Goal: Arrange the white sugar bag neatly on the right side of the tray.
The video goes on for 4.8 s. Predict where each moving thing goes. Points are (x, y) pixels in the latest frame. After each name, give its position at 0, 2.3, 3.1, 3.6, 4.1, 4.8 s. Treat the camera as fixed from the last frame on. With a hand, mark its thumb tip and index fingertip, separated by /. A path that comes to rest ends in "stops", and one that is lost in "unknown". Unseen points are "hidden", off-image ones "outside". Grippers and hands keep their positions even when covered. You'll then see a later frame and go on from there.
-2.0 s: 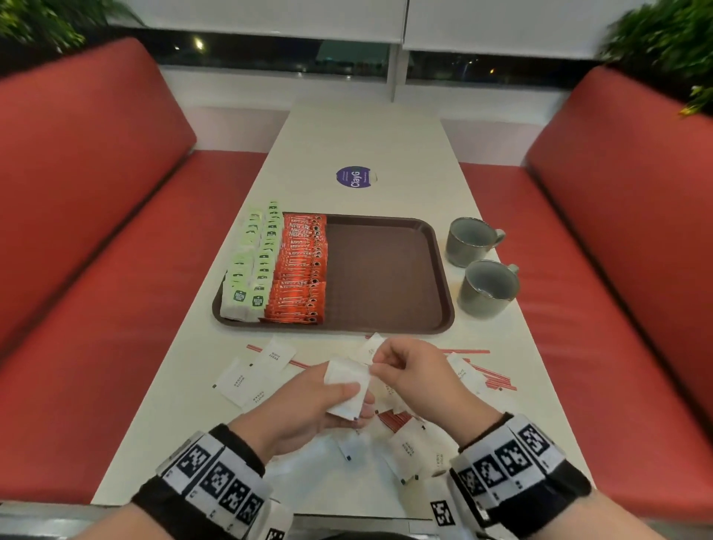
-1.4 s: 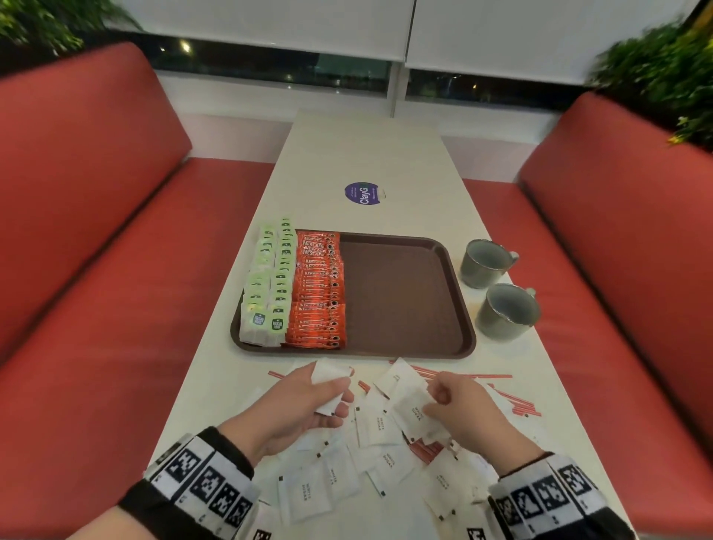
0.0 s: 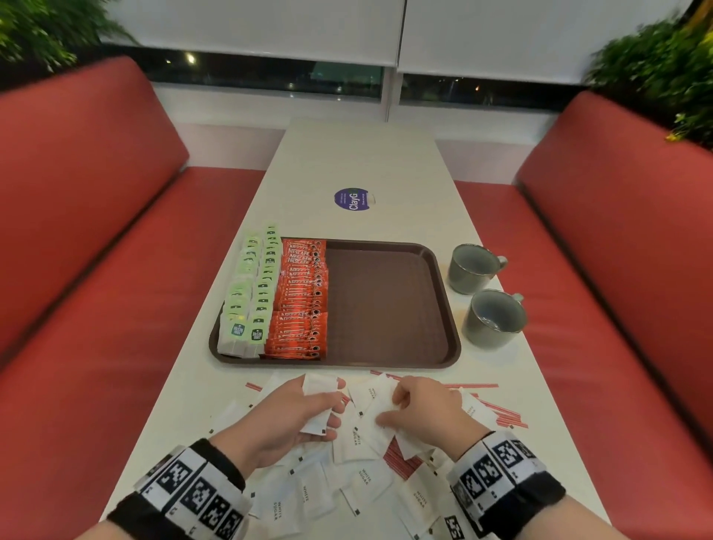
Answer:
small stack of white sugar packets: (319, 402) (262, 297) (269, 299) (256, 313) (267, 305) (270, 306)
white sugar packet: (379, 424) (332, 239) hidden hidden hidden hidden
left hand: (343, 398)/(345, 389) (259, 272)/(244, 247) (278, 283)/(286, 287) (265, 300)/(275, 302) (274, 304)/(279, 292) (272, 299)/(278, 289)
right hand: (376, 413)/(392, 399) (345, 231)/(343, 233) (351, 242)/(351, 241) (345, 246)/(345, 246) (343, 235)/(340, 233) (342, 258)/(340, 259)

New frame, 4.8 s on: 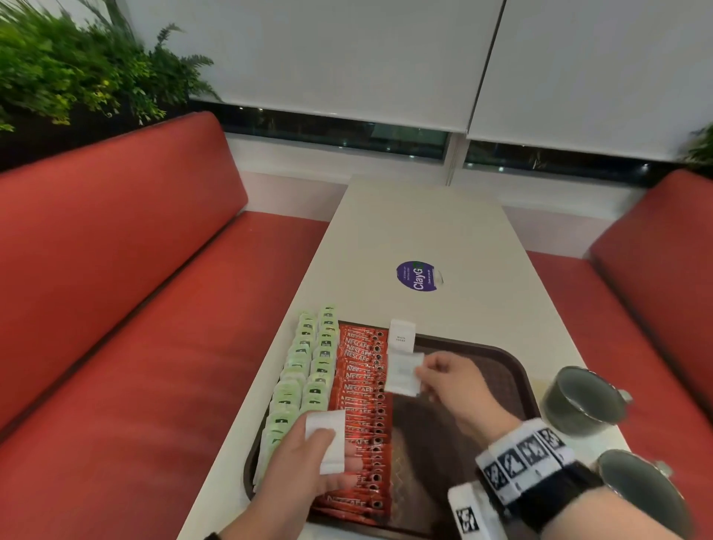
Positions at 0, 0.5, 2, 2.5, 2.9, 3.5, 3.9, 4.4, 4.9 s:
small stack of white sugar packets: (326, 440) (301, 446) (403, 349) stops
white sugar packet: (403, 373) (402, 345) hidden hidden hidden hidden hidden hidden hidden
left hand: (331, 429)/(339, 416) (300, 438)/(309, 423) (254, 510)/(254, 504) (247, 537)/(256, 535) outside outside outside (238, 536)/(247, 539) outside
right hand: (417, 373)/(417, 379) (413, 345)/(412, 344) (413, 355)/(413, 354) (400, 371)/(401, 376) outside outside outside outside outside

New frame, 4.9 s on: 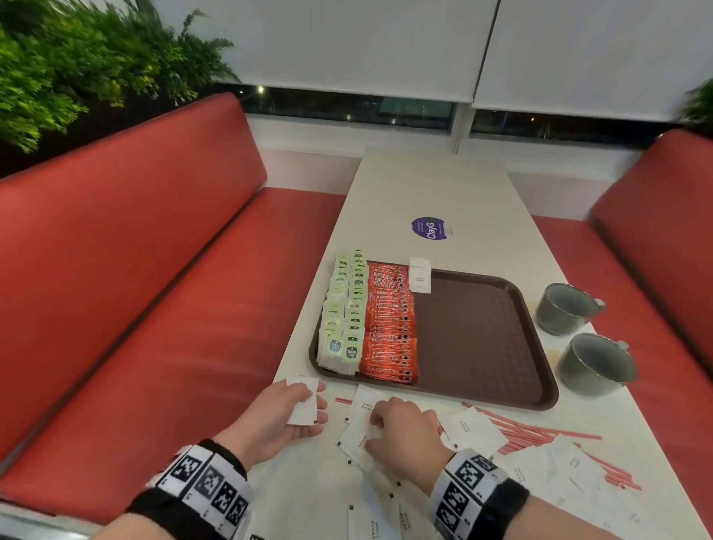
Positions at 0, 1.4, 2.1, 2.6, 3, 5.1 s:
white sugar packet: (302, 401) (295, 422) (308, 409) (337, 402) (322, 419) (342, 383)
white sugar packet: hidden (364, 428) (379, 386) (346, 397) hidden hidden
white sugar packet: hidden hidden hidden hidden (449, 466) (423, 282)
left hand: (310, 394)/(325, 391) (313, 409)/(320, 409) (326, 379)/(340, 400) (359, 386)/(373, 386) (344, 408)/(356, 407) (314, 383)/(318, 375)
right hand: (370, 436)/(370, 419) (362, 449)/(372, 405) (403, 388)/(401, 394) (387, 408)/(377, 401) (450, 467)/(449, 435) (429, 288)/(431, 285)

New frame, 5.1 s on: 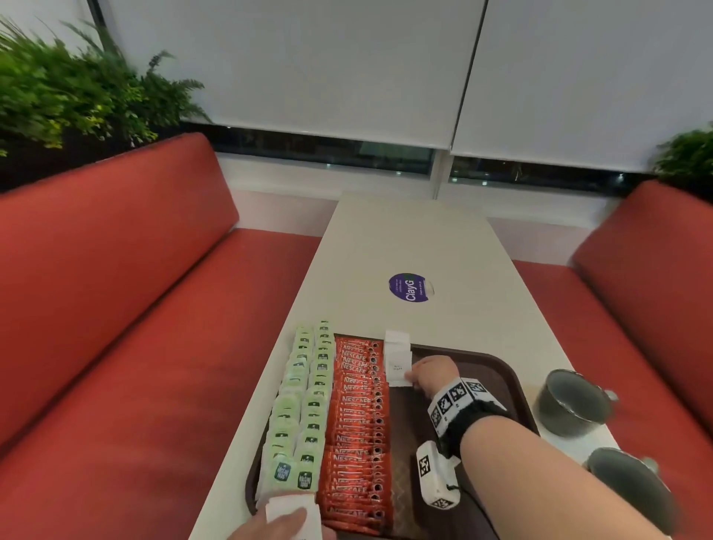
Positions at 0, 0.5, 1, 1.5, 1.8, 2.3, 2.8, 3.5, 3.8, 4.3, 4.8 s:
white sugar packet: (293, 519) (297, 513) (310, 497) (285, 508) (285, 506) (300, 490) (287, 506) (292, 499) (334, 488) (411, 396) (406, 396)
white sugar packet: hidden (311, 507) (355, 480) (404, 376) (400, 380) (397, 390) hidden hidden hidden hidden hidden
white sugar packet: hidden hidden hidden (294, 499) (293, 496) (325, 479) (404, 387) (400, 393) (400, 393) hidden hidden
left hand: (254, 523)/(263, 504) (321, 492)/(310, 481) (330, 480)/(338, 463) (297, 493)/(302, 472) (296, 490)/(296, 474) (328, 478)/(326, 451) (290, 489)/(303, 471) (296, 489)/(298, 471) (338, 479)/(340, 462) (275, 522)/(272, 517) outside
right hand: (408, 372)/(409, 370) (398, 365)/(398, 368) (365, 478)/(372, 488) (415, 379)/(411, 382) (412, 375)/(411, 375) (342, 495)/(346, 494) (419, 400)/(417, 401) (391, 390)/(394, 397) (345, 492)/(360, 511) (424, 397)/(422, 404) (410, 386)/(411, 378)

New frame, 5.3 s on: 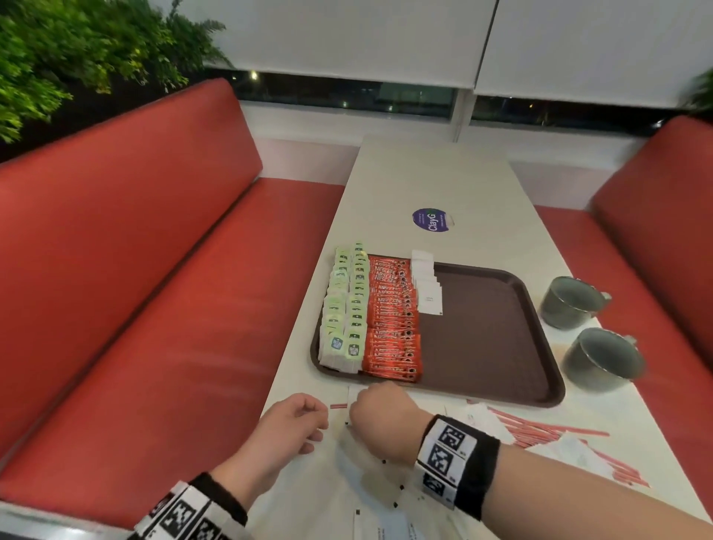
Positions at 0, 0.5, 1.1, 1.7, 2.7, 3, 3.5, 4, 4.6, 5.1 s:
bunch of white sugar packets: (357, 414) (349, 426) (375, 426) (395, 429) (436, 431) (423, 444) (382, 444) (392, 434) (422, 440) (404, 439)
white sugar packet: (483, 429) (483, 429) hidden hidden (485, 433) (439, 426) hidden hidden hidden hidden
white sugar packet: hidden hidden hidden hidden hidden (498, 453) (477, 434) (495, 412) (475, 393) (411, 426)
left hand: (322, 417)/(325, 419) (362, 407)/(377, 420) (390, 414)/(402, 411) (412, 415)/(421, 412) (485, 421)/(463, 409) (442, 440)/(453, 427) (398, 441)/(412, 436) (420, 422)/(420, 414) (445, 446)/(452, 434) (428, 441)/(437, 423)
right hand: (364, 423)/(372, 427) (378, 476)/(380, 474) (450, 425)/(479, 417) (465, 430)/(469, 401) (474, 399)/(480, 402) (464, 393)/(466, 390) (476, 452)/(490, 413) (507, 415)/(506, 422) (479, 390)/(480, 402) (438, 422)/(443, 416)

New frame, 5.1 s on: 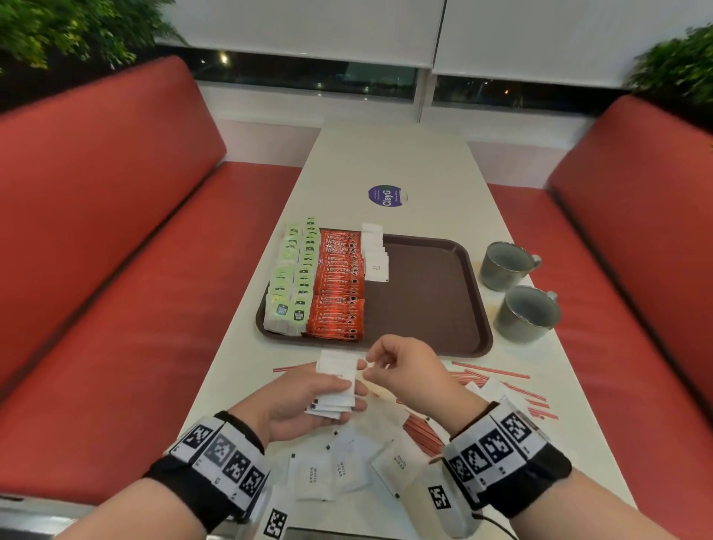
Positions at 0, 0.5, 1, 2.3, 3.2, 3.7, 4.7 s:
bunch of white sugar packets: (333, 386) (269, 390) (276, 383) (284, 339) (310, 319) (279, 337) (312, 321)
white sugar packet: (338, 373) hidden hidden hidden (316, 305) (379, 273) (367, 267)
white sugar packet: hidden (358, 412) (362, 375) (372, 271) (367, 262) hidden hidden
left hand: (352, 386)/(364, 371) (288, 373)/(301, 365) (299, 359)/(309, 363) (293, 337)/(303, 332) (319, 310)/(325, 298) (281, 326)/(297, 323) (324, 322)/(322, 300)
right hand: (362, 368)/(367, 363) (363, 415)/(376, 392) (387, 368)/(390, 373) (385, 282)/(386, 285) (324, 312)/(327, 313) (385, 275)/(387, 276) (321, 318)/(330, 318)

